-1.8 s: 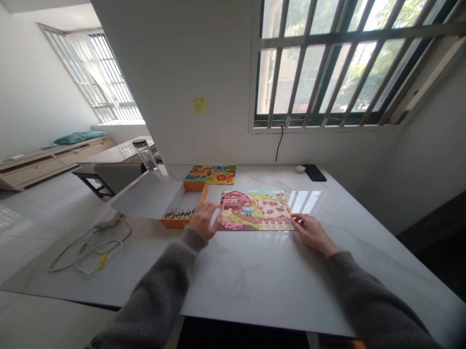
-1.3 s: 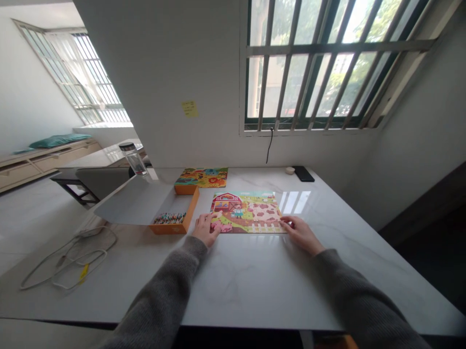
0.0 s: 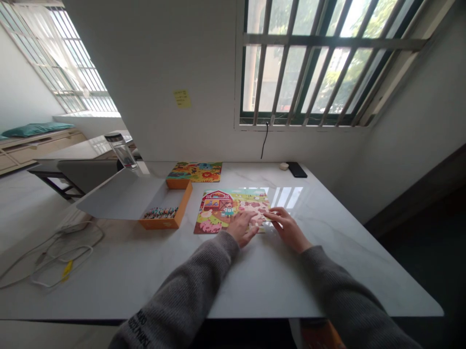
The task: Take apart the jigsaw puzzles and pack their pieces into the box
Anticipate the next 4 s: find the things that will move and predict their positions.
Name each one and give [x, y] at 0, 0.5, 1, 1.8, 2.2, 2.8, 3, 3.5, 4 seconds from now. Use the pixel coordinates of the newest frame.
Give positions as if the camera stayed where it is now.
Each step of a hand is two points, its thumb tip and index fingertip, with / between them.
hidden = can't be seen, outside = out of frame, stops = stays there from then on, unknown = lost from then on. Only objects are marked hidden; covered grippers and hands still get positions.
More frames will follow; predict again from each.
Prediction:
stack of puzzle pieces: hidden [234, 226] [241, 232] [242, 229] [243, 230] [243, 229] [243, 230] [240, 222] [238, 219]
left hand: [256, 227]/[258, 215] [235, 228]/[238, 221] [239, 232]/[242, 227] [239, 231]/[242, 228] [239, 230]/[241, 229] [240, 231]/[242, 228] [240, 231]/[242, 227] [240, 225]/[237, 226] [238, 220]/[233, 222]
right hand: [271, 220]/[261, 214] [262, 222]/[254, 213] [264, 224]/[260, 216] [259, 221]/[255, 221] [260, 221]/[258, 224] [257, 223]/[253, 225] [259, 221]/[256, 222] [266, 205]/[267, 206] [257, 213]/[259, 214]

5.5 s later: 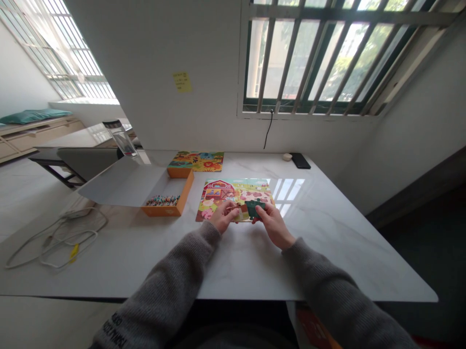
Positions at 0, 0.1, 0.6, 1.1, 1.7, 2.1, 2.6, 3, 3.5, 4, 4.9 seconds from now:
stack of puzzle pieces: [237, 208] [238, 212] [239, 215] [238, 212] [242, 219] [243, 221] [243, 219] [243, 218] [238, 218] stops
cow-patterned puzzle piece: hidden hidden hidden hidden hidden [266, 201] [269, 203] [267, 207] [250, 212] hidden hidden
left hand: [242, 209]/[234, 211] [239, 208]/[234, 211] [239, 206]/[239, 209] [239, 211]/[236, 210] [236, 225]/[242, 220] [240, 224]/[240, 224] unknown
right hand: [255, 206]/[252, 209] [256, 208]/[254, 208] [255, 215]/[242, 211] [254, 212]/[256, 214] [252, 220]/[253, 222] [267, 206]/[264, 202] [266, 208]/[270, 198] [267, 200]/[268, 202] [254, 214]/[250, 206] [247, 223]/[249, 222] [267, 193]/[269, 189]

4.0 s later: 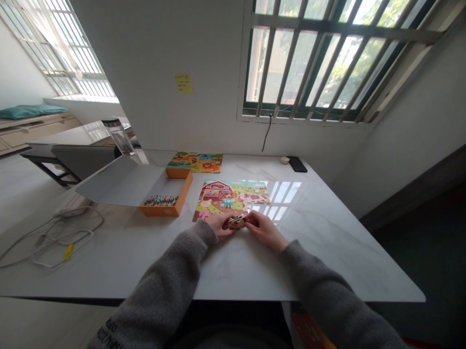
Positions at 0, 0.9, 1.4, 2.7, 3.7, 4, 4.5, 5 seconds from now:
right hand: [245, 224]/[246, 223] [265, 196]/[266, 192] [262, 195]/[261, 189] [260, 201]/[258, 197] [251, 200]/[251, 195] [241, 220]/[244, 222] [255, 207]/[255, 208] [261, 184]/[262, 183]

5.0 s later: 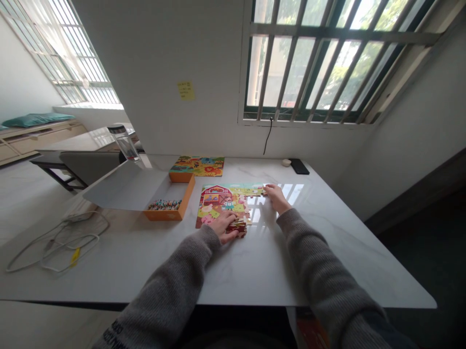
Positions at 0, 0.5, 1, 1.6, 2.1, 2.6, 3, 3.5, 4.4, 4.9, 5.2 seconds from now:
stack of puzzle pieces: [238, 227] [238, 226] [238, 225] [233, 217] [233, 214] [233, 217] [233, 212] [233, 212] [237, 228] stops
pale blue edge puzzle piece: hidden hidden hidden hidden hidden [257, 206] [259, 197] [246, 215] hidden hidden hidden
lime green corner puzzle piece: [263, 191] [261, 189] [249, 192] [260, 208] [267, 209] hidden hidden hidden [271, 213] stops
lime green puzzle piece: hidden hidden hidden [255, 213] [266, 223] stops
left hand: [236, 233]/[239, 225] [236, 232]/[238, 225] [237, 232]/[237, 226] [234, 223]/[233, 216] [235, 221]/[232, 214] [236, 222]/[232, 217] [236, 217]/[233, 212] [235, 211]/[231, 211] [235, 238]/[236, 227] stops
right hand: [263, 187]/[264, 185] [262, 184]/[264, 182] [255, 192]/[254, 186] [264, 200]/[259, 195] [269, 200]/[264, 196] [261, 208]/[257, 204] [261, 198]/[259, 201] [246, 215]/[247, 216] [244, 225]/[243, 228] [248, 221]/[247, 221] [258, 216]/[259, 208]

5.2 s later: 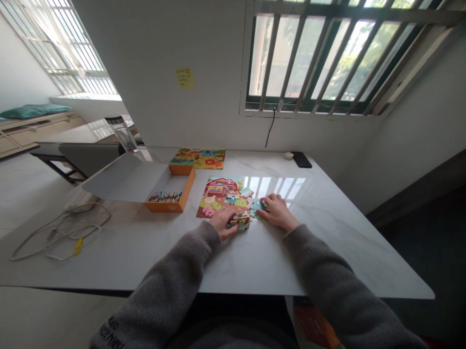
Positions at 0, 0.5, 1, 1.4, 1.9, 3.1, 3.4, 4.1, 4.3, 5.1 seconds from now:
yellow-green puzzle piece: [261, 206] [254, 205] [246, 214] hidden hidden hidden hidden hidden hidden hidden
blue-green puzzle piece: hidden hidden hidden [257, 210] [257, 210] [257, 210] [258, 209] [255, 208] [241, 227] hidden
left hand: [237, 227]/[237, 221] [238, 226]/[237, 221] [237, 229]/[237, 220] [240, 235]/[236, 221] [238, 231]/[236, 221] [239, 235]/[236, 225] [238, 234]/[236, 225] [239, 234]/[237, 224] [240, 241]/[238, 223] [239, 232]/[238, 223]
right hand: [259, 209]/[260, 201] [258, 204]/[257, 202] [258, 213]/[253, 215] [244, 227]/[240, 231] [253, 196]/[255, 194] [239, 229]/[228, 226] [259, 210]/[256, 202] [259, 206]/[253, 199] [246, 223]/[240, 215] [271, 206]/[276, 200]

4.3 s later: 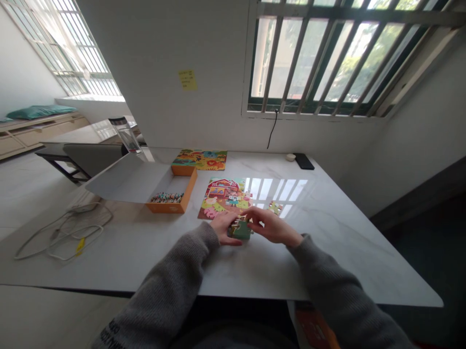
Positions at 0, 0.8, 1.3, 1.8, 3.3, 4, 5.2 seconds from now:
left hand: [241, 243]/[239, 225] [240, 234]/[240, 225] [238, 231]/[239, 219] [240, 236]/[239, 224] [234, 193]/[232, 183] [232, 185]/[226, 182] [236, 233]/[232, 231]
right hand: [248, 225]/[242, 217] [273, 208]/[277, 202] [268, 203]/[266, 201] [242, 229]/[232, 226] [245, 235]/[238, 218] stops

